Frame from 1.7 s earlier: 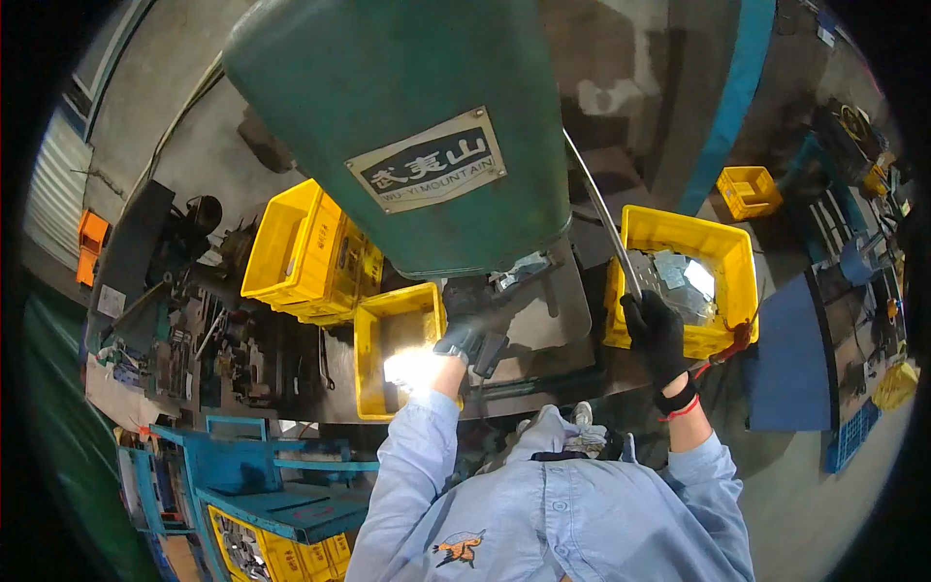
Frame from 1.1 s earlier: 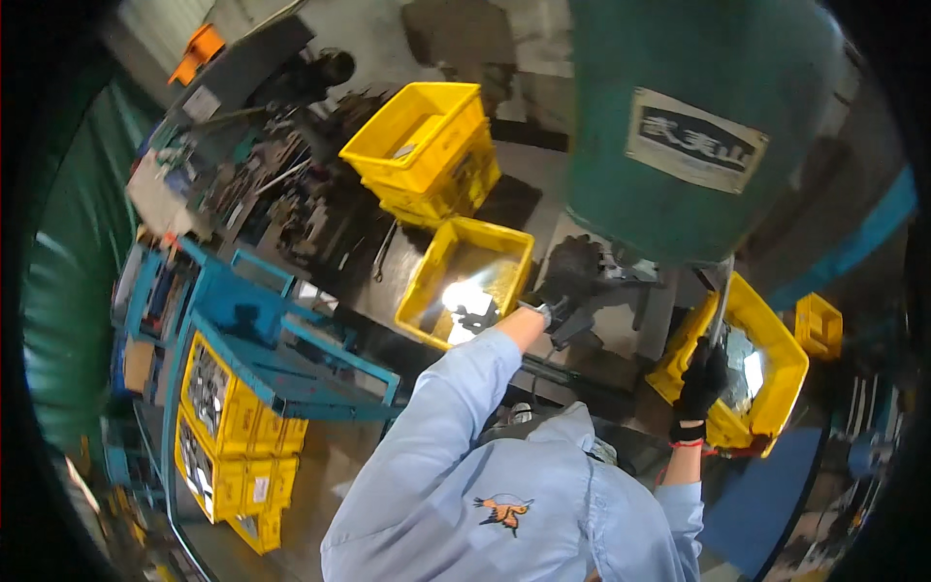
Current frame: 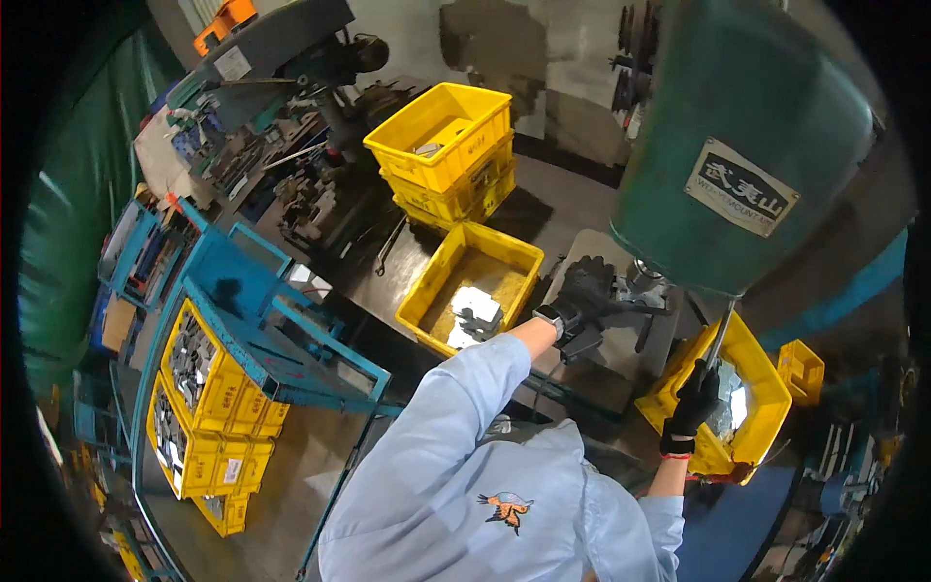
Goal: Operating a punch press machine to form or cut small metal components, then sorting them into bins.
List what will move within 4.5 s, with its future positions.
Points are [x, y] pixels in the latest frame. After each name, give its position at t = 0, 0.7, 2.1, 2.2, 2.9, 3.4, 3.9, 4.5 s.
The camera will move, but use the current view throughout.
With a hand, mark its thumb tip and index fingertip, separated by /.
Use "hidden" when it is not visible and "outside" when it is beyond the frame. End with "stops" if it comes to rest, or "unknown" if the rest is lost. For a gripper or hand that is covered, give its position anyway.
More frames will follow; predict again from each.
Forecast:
steel lever with black ball knob: [722, 330] [725, 332] [730, 312] [727, 311] [723, 295] [724, 295] [722, 292] [730, 302]
left hand: [620, 306]/[607, 278] [623, 310]/[610, 280] [631, 302]/[621, 267] [631, 302]/[621, 266] [630, 304]/[623, 266] [626, 308]/[615, 274] [624, 300]/[613, 266] [644, 313]/[624, 269]
right hand: [697, 369]/[698, 363] [702, 379]/[700, 381] [700, 381]/[698, 382] [698, 380]/[697, 381] [694, 370]/[695, 369] [694, 369]/[696, 368] [693, 368]/[692, 369] [695, 382]/[697, 378]

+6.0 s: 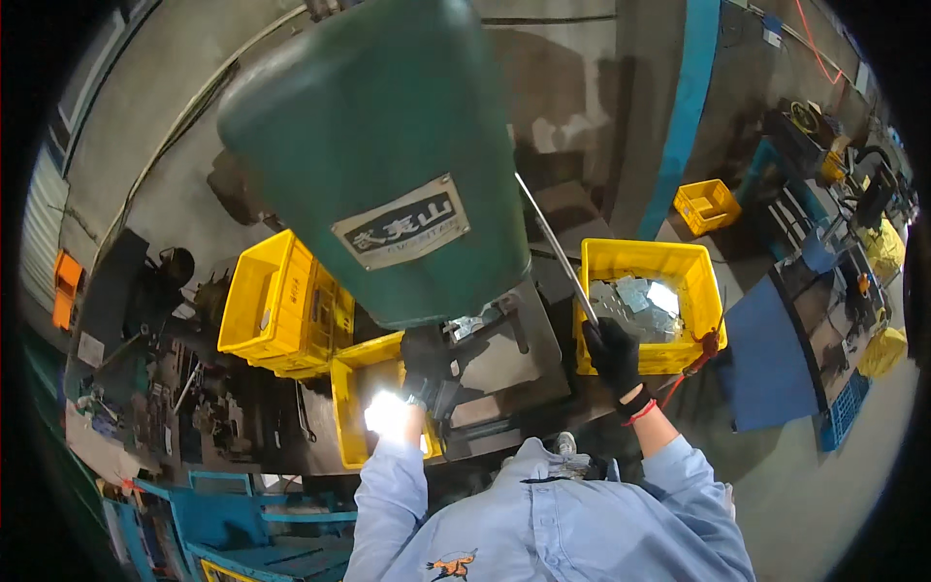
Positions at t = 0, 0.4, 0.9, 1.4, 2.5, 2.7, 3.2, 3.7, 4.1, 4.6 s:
steel lever with black ball knob: [557, 250] [555, 253] [550, 254] [549, 254] [565, 251] [563, 253] [576, 256] [577, 257] [571, 258] [557, 254]
left hand: [467, 342]/[440, 314] [480, 344]/[452, 313] [476, 343]/[456, 327] [481, 340]/[451, 319] [465, 338]/[444, 321] [459, 338]/[440, 324] [473, 343]/[441, 329] [467, 344]/[437, 331] [463, 342]/[437, 321] [458, 345]/[432, 327]

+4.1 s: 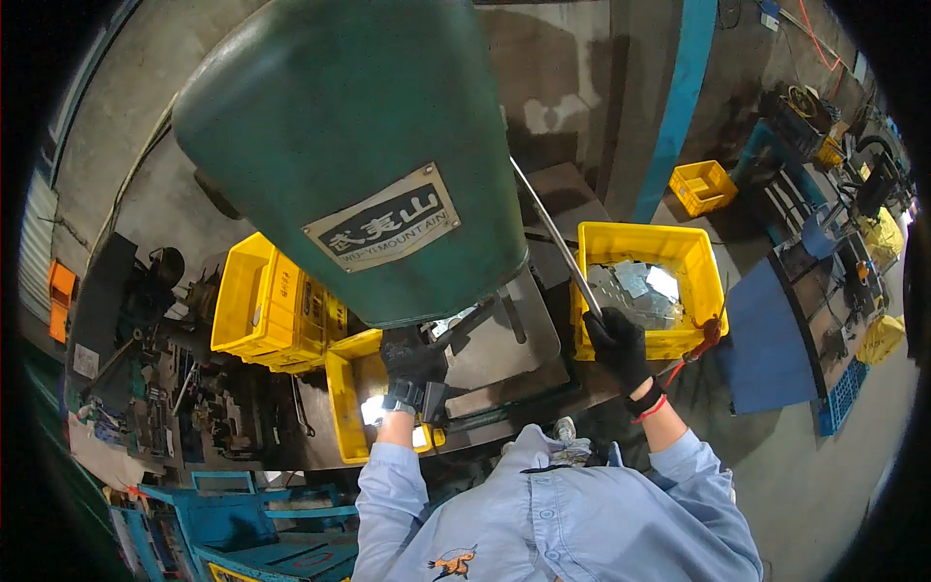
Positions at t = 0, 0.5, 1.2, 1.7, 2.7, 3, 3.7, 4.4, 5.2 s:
steel lever with black ball knob: [560, 242] [549, 235] [547, 234] [538, 235] [553, 240] [557, 243] [573, 263] stops
dark steel holding jig: [457, 324] [458, 325] [460, 325] [452, 325] [450, 321] [450, 321] [467, 334] [466, 357] [493, 348]
small shiny metal plate: [451, 320] [450, 322] [451, 325] [442, 322] [444, 314] [445, 313] [469, 328] [484, 339] [542, 334]
left hand: [449, 336]/[421, 314] [445, 338]/[417, 320] [452, 335]/[431, 324] [434, 342]/[412, 322] [442, 337]/[414, 327] [443, 337]/[412, 327] [479, 361]/[439, 341] [383, 414]/[378, 403] [474, 387]/[459, 353]
right hand: [591, 329]/[592, 325] [579, 327]/[580, 319] [575, 320]/[577, 313] [570, 321]/[570, 315] [589, 325]/[585, 321] [593, 331]/[590, 322] [641, 338]/[611, 331] [513, 348]/[489, 326] [570, 336]/[561, 320]

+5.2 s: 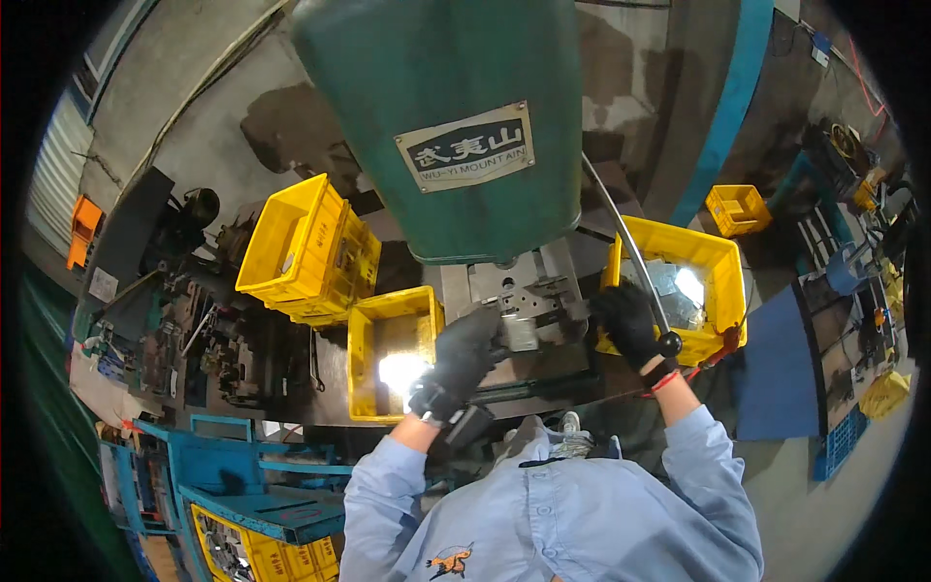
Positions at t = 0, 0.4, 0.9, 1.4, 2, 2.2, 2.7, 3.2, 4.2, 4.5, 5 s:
steel lever with black ball knob: [630, 244] [630, 244] [630, 244] [628, 237] [613, 231] [608, 229] [593, 216] [590, 216] [595, 215] [599, 215] [607, 217]
dark steel holding jig: [532, 314] [531, 311] [521, 305] [507, 298] [501, 295] stops
small shiny metal plate: [519, 333] [545, 312] [524, 303] [507, 296] [500, 293] stops
left hand: [508, 351]/[499, 315] [532, 325]/[522, 301] [531, 328]/[495, 295] [517, 334]/[490, 309] [491, 319]/[470, 304] [499, 328]/[465, 300] [509, 327]/[463, 301] [513, 323]/[473, 295] [502, 328]/[463, 305] [497, 328]/[462, 306] [506, 327]/[465, 305]
right hand: [603, 316]/[597, 299] [607, 328]/[607, 295] [553, 307]/[556, 269] [658, 295]/[645, 264] [626, 308]/[632, 289] [618, 308]/[623, 294] [611, 304]/[612, 300] [608, 303]/[611, 297] [614, 299]/[614, 300] [616, 299]/[617, 300] [624, 301]/[626, 302]

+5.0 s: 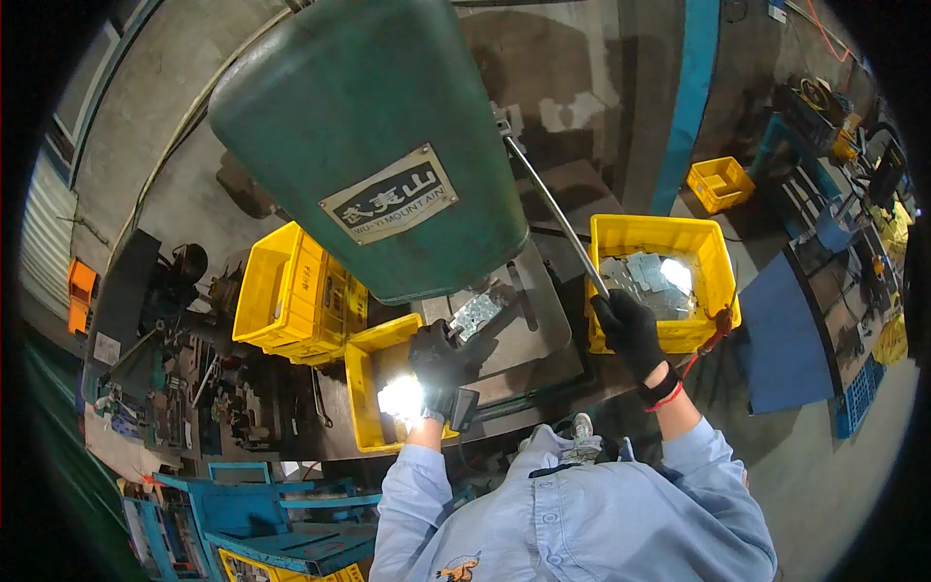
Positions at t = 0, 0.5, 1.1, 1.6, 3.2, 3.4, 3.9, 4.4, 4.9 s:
dark steel holding jig: [476, 316] [486, 306] [486, 303] [493, 302] [493, 303] [489, 302] [487, 302] [483, 304] [495, 297]
small shiny metal plate: [474, 313] [488, 303] [489, 298] [494, 298] [494, 297] [490, 297] [489, 297] [484, 300] [499, 291]
left hand: [486, 347]/[444, 330] [484, 331]/[458, 314] [488, 323]/[464, 300] [495, 320]/[465, 294] [512, 325]/[473, 310] [504, 330]/[459, 309] [499, 328]/[455, 314] [491, 329]/[459, 306] [502, 315]/[473, 293]

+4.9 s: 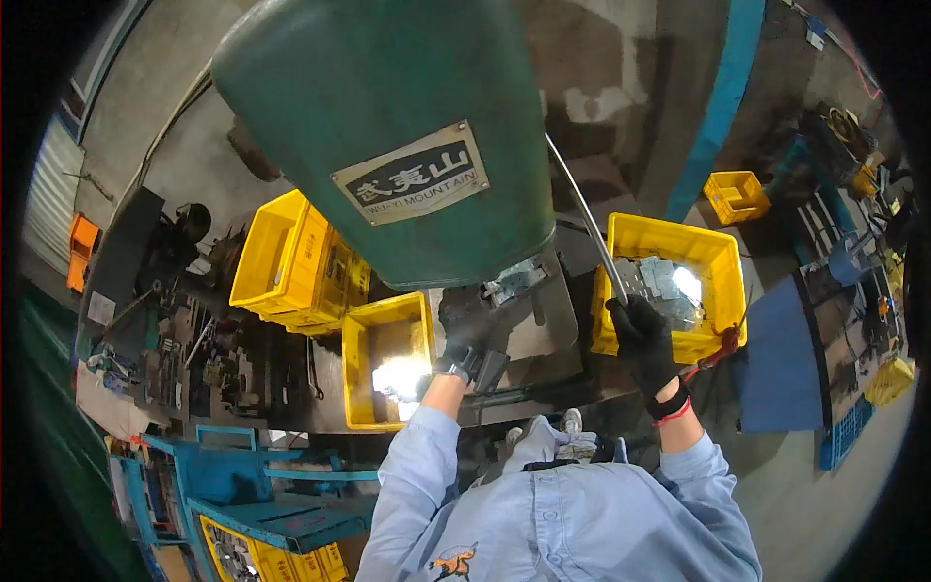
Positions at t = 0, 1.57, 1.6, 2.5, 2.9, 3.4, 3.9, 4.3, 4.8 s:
steel lever with black ball knob: [592, 226] [578, 223] [578, 222] [568, 221] [571, 221] [578, 221] [583, 220] [585, 220] [593, 220]
right hand: [612, 319]/[611, 310] [599, 315]/[602, 307] [599, 315]/[602, 306] [591, 310]/[594, 300] [593, 304]/[596, 295] [603, 311]/[604, 307] [605, 308]/[606, 309] [608, 309]/[612, 315] [619, 320]/[619, 317]

